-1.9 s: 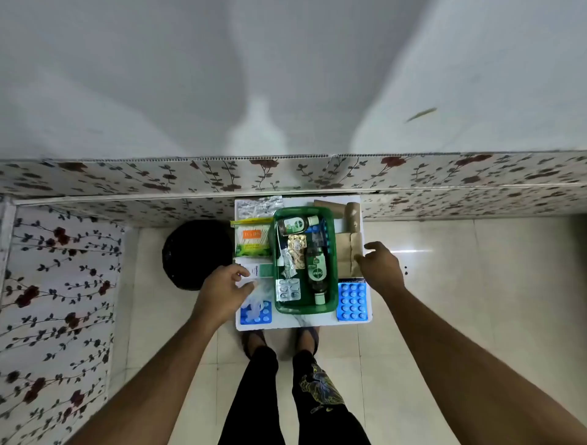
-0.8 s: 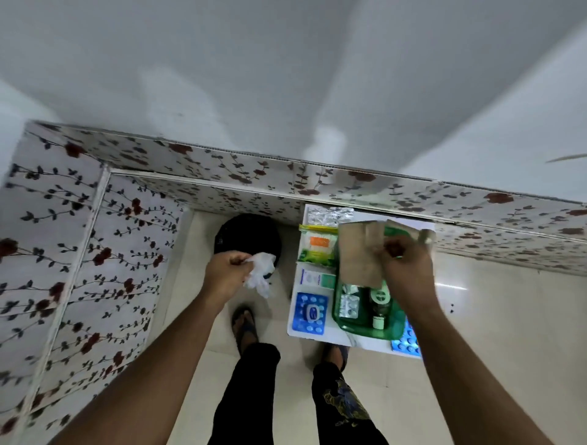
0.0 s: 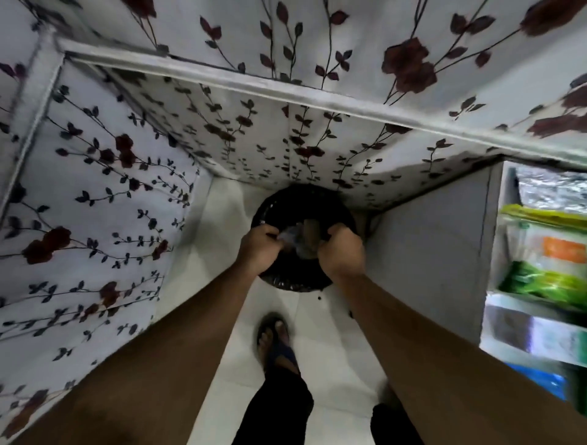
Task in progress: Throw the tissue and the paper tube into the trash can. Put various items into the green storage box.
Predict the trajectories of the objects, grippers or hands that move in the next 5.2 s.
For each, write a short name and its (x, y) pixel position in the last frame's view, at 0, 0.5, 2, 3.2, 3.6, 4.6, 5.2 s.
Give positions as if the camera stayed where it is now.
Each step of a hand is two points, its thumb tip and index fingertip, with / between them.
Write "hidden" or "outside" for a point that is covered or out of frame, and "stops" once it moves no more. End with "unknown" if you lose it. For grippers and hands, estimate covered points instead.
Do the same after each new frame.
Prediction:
small green and white medicine carton: (561, 342) hidden outside outside stops
small blue-lidded Vaseline jar: outside outside outside outside outside (562, 428) outside
left hand: (287, 243)/(283, 239) (397, 286)/(396, 278) outside outside outside outside/(561, 397) outside
right hand: (327, 242)/(330, 236) outside outside outside outside outside outside

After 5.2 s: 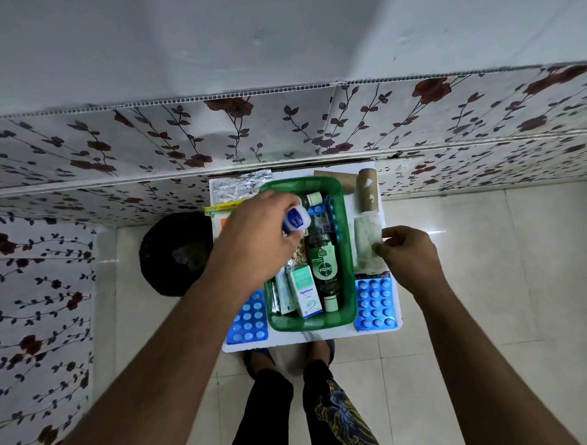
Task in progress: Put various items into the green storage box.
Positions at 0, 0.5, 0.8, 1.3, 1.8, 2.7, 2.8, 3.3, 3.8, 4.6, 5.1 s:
white gauze roll: (368, 242) (387, 224) (293, 228) (278, 226) stops
blue pill blister pack: (248, 318) (248, 318) (248, 318) (248, 318) (245, 317) (293, 223) (313, 217) (325, 220) (316, 222) stops
brown bandage roll with white patch: (368, 190) (368, 190) (368, 190) (368, 190) (368, 190) (383, 205) (382, 207) (384, 217) (335, 273) (321, 276) (325, 280)
Tulips cotton swab packet: (223, 220) (223, 220) (223, 220) (223, 220) (223, 220) (223, 220) (223, 220) (223, 220) (223, 220) (223, 220) (240, 226)
left hand: (300, 232)/(300, 201) (312, 217)/(316, 200) (238, 214)/(246, 208) (215, 246)/(220, 236) (245, 300)/(230, 283) (285, 209)/(288, 193) (306, 202)/(308, 186) (314, 238)/(317, 199) (285, 223)/(291, 207) (234, 226)/(241, 213) (248, 260)/(233, 203)
right hand: (379, 245)/(379, 236) (394, 231)/(394, 217) (302, 230)/(304, 214) (299, 223)/(300, 216) (381, 202)/(392, 196) (384, 211)/(381, 212) (384, 212)/(381, 214) (388, 219)/(386, 221) (331, 289)/(352, 291) (349, 285)/(349, 275) (371, 304)/(388, 276)

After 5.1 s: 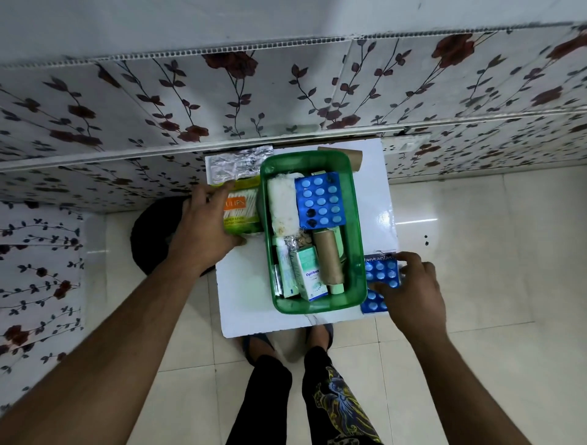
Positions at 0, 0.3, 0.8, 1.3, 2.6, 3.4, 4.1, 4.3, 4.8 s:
Tulips cotton swab packet: (238, 206) (233, 214) (300, 244) (310, 261) (306, 270) stops
blue pill blister pack: (381, 284) (384, 287) (400, 265) (402, 247) (326, 200) stops
silver foil pill strip: (239, 164) (239, 164) (239, 164) (239, 164) (248, 163) (242, 187) (291, 194) (290, 206) (290, 208)
plain brown bandage roll: (341, 158) (341, 158) (341, 158) (341, 158) (341, 158) (343, 155) (366, 237) (361, 248) (351, 259)
left hand: (248, 243)/(231, 182) (241, 247)/(224, 198) (307, 291)/(283, 225) (322, 289)/(299, 244) (228, 183)/(236, 164) (240, 197)/(227, 187) (287, 204)/(281, 146) (283, 210)/(276, 162) (289, 224)/(277, 173)
right hand: (376, 286)/(393, 258) (387, 280)/(404, 268) (409, 254)/(418, 247) (413, 233)/(421, 225) (367, 137)/(353, 138) (345, 160)/(352, 172) (364, 248)/(373, 203) (353, 258)/(364, 217) (346, 246)/(351, 226)

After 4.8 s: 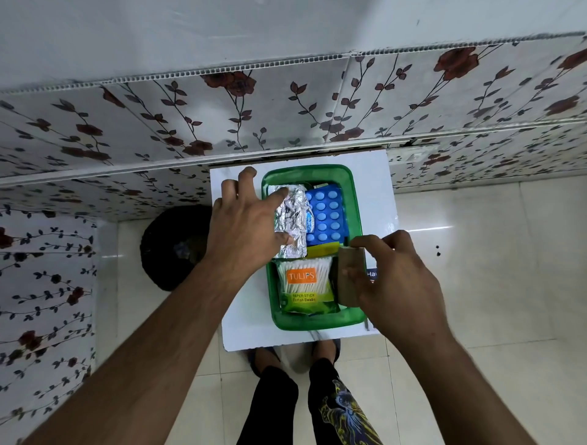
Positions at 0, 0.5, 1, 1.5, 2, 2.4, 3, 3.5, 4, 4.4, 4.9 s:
silver foil pill strip: (291, 222) (292, 221) (290, 220) (292, 221) (312, 221) (312, 221) hidden hidden hidden hidden hidden
plain brown bandage roll: (351, 276) (351, 286) (335, 216) (323, 208) stops
Hansaplast plaster packet: (371, 276) (371, 276) (371, 276) (371, 276) (414, 304) (481, 285) (303, 213) (295, 218) stops
Hansaplast plaster packet: hidden hidden hidden hidden hidden (386, 301) (386, 301) (386, 297) (358, 260) (301, 278) (304, 279)
left hand: (291, 237)/(279, 186) (291, 235)/(281, 181) (292, 234)/(281, 181) (294, 213)/(294, 190) (393, 225)/(403, 215) (415, 234)/(426, 210) (291, 221)/(288, 173) (300, 237)/(284, 188) (267, 226)/(261, 192) (247, 245)/(248, 217) (260, 252)/(263, 244)
right hand: (346, 263)/(353, 242) (340, 285)/(351, 255) (331, 188)/(340, 178) (397, 261)/(409, 251) (396, 307)/(409, 304) (449, 293)/(453, 293) (401, 291)/(416, 279) (395, 302)/(406, 293) (380, 277)/(387, 271) (315, 281)/(329, 271) (361, 268)/(360, 263)

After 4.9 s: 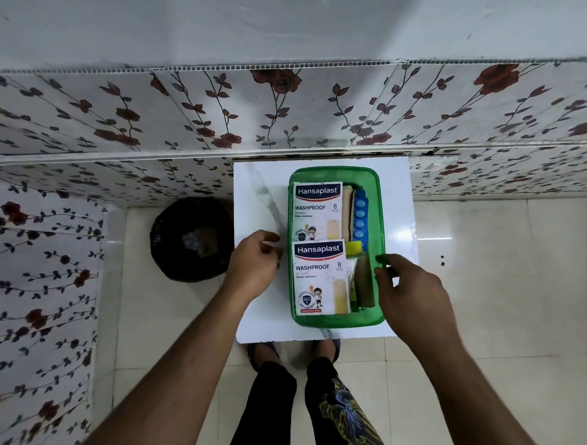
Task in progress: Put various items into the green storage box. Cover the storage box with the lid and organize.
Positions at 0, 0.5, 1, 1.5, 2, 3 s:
brown bandage roll with white patch: (363, 281) (404, 285) (354, 276) hidden hidden hidden
Tulips cotton swab packet: (352, 266) (397, 266) (343, 262) hidden hidden hidden
blue pill blister pack: (360, 220) (406, 214) (362, 213) hidden hidden hidden
plain brown bandage roll: (348, 213) (395, 206) (348, 206) hidden hidden hidden
Hansaplast plaster packet: (317, 215) (361, 206) (321, 204) hidden hidden hidden
Hansaplast plaster packet: (321, 277) (358, 276) (320, 267) hidden hidden hidden
green plastic storage box: (338, 247) (379, 243) (333, 239) (328, 245) stops
green lid with yellow label: hidden (307, 251) (293, 239) (324, 242) stops
left hand: (280, 247)/(282, 240) (301, 251)/(295, 256) (316, 232)/(285, 182) (378, 230)/(349, 195) (304, 220)/(289, 197) (295, 151)/(297, 182)
right hand: (381, 270)/(380, 266) (430, 273)/(416, 274) (373, 267)/(365, 266) (403, 252)/(383, 248) (363, 241)/(357, 228) (366, 159)/(353, 178)

